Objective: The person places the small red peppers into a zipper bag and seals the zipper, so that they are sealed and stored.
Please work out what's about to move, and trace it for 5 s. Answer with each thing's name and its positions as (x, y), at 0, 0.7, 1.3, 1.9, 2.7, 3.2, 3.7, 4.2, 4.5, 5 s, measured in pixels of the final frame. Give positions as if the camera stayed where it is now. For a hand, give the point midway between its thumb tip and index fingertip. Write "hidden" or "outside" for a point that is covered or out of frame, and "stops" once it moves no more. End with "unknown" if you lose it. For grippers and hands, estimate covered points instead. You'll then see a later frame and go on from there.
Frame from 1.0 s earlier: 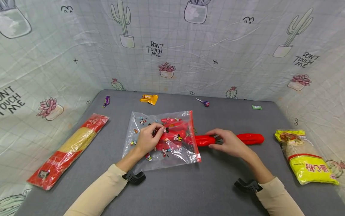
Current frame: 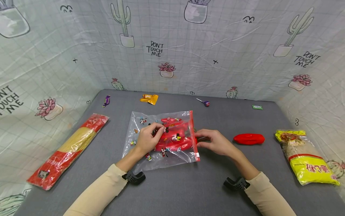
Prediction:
small red pepper: (180, 145) (179, 152) stops
small red pepper: (249, 139) (249, 139) (249, 139) (249, 139) (249, 140) (236, 130) (224, 132) (214, 129) (207, 129) (188, 132)
right hand: (194, 141) (196, 141) (214, 139) (230, 140) (234, 140) (231, 132) (230, 127) (225, 124) (218, 125) (198, 130)

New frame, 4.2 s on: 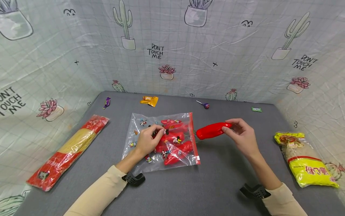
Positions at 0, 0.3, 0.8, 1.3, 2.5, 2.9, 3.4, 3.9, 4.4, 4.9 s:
clear zipper bag with cartoon print: (163, 142) (163, 143) (163, 142) (163, 142) (163, 142) (162, 143) (166, 142) (183, 116) (182, 122) (181, 123)
small red pepper: (213, 130) (207, 130) (188, 133) (175, 137) hidden hidden hidden hidden hidden hidden
left hand: (163, 131) (163, 130) (163, 129) (166, 130) (193, 171) (194, 173) (194, 165) (145, 97) (147, 94) (145, 91)
right hand: (225, 126) (217, 126) (198, 131) (185, 143) (193, 119) (193, 121) (197, 120) (228, 94) (222, 98) (202, 83)

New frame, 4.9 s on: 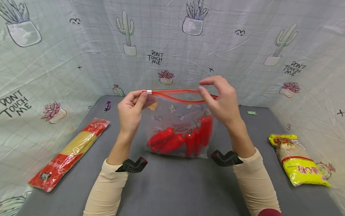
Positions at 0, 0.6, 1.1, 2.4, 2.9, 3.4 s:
clear zipper bag with cartoon print: (180, 124) (178, 124) (176, 126) (182, 107) (183, 138) (184, 147)
left hand: (147, 94) (143, 94) (144, 95) (142, 83) (146, 157) (150, 160)
right hand: (199, 86) (146, 96) (156, 100) (222, 89) (221, 160) (215, 162)

